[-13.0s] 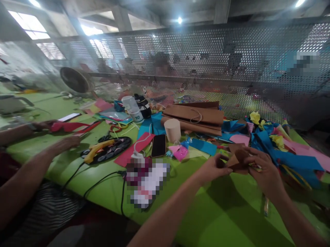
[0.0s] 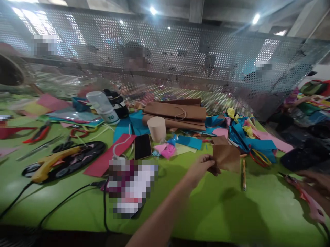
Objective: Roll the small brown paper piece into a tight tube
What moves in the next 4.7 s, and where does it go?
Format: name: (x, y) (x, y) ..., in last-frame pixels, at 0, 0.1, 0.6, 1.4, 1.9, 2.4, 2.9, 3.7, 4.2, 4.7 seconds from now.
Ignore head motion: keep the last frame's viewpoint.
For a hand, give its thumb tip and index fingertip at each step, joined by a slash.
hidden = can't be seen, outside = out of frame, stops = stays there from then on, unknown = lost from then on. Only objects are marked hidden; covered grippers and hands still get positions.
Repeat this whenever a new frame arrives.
left hand: (220, 161)/(217, 164) (219, 164)/(217, 166) (218, 168)/(218, 167) (222, 163)/(222, 161) (224, 161)/(223, 159) (225, 162)/(222, 157) (225, 162)/(221, 158) (225, 163)/(223, 158) (225, 163)/(223, 157) (224, 163)/(224, 160)

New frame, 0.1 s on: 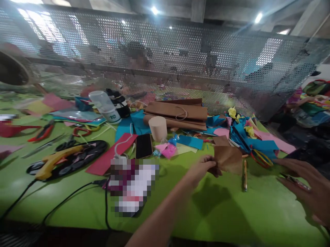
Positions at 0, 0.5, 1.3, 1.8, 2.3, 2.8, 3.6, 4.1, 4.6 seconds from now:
left hand: (220, 164)/(218, 166) (218, 168)/(219, 167) (223, 163)/(223, 162) (225, 162)/(224, 159) (225, 162)/(223, 157) (226, 163)/(222, 158) (226, 163)/(224, 158) (226, 163)/(224, 158) (225, 163)/(224, 160)
right hand: (279, 175)/(274, 163) (229, 168)/(225, 164) (230, 170)/(226, 169) (228, 167)/(230, 165) (228, 164)/(231, 164) (228, 163)/(232, 164) (229, 161)/(233, 155) (229, 162)/(233, 164) (231, 161)/(235, 164)

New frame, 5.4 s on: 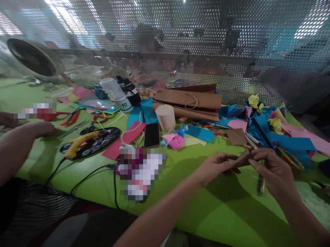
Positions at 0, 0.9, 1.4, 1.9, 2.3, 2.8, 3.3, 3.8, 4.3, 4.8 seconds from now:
left hand: (241, 164)/(241, 160) (242, 168)/(240, 159) (235, 168)/(238, 157) (233, 167)/(239, 159) (233, 167)/(240, 160) (234, 167)/(240, 160) (233, 163)/(235, 164) (230, 163)/(232, 161) (230, 161)/(232, 163) (230, 160)/(232, 163)
right hand: (250, 160)/(254, 163) (247, 162)/(253, 164) (248, 160)/(254, 156) (245, 160)/(252, 155) (244, 161)/(251, 154) (241, 161)/(249, 154) (243, 159)/(252, 153) (246, 158)/(256, 151) stops

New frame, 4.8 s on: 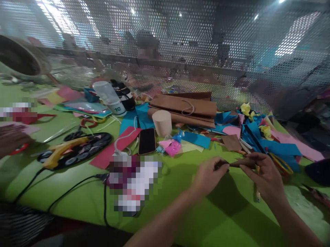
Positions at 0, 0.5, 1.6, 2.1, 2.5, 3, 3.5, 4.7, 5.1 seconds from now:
right hand: (241, 165)/(249, 158) (235, 168)/(242, 160) (239, 165)/(244, 158) unknown

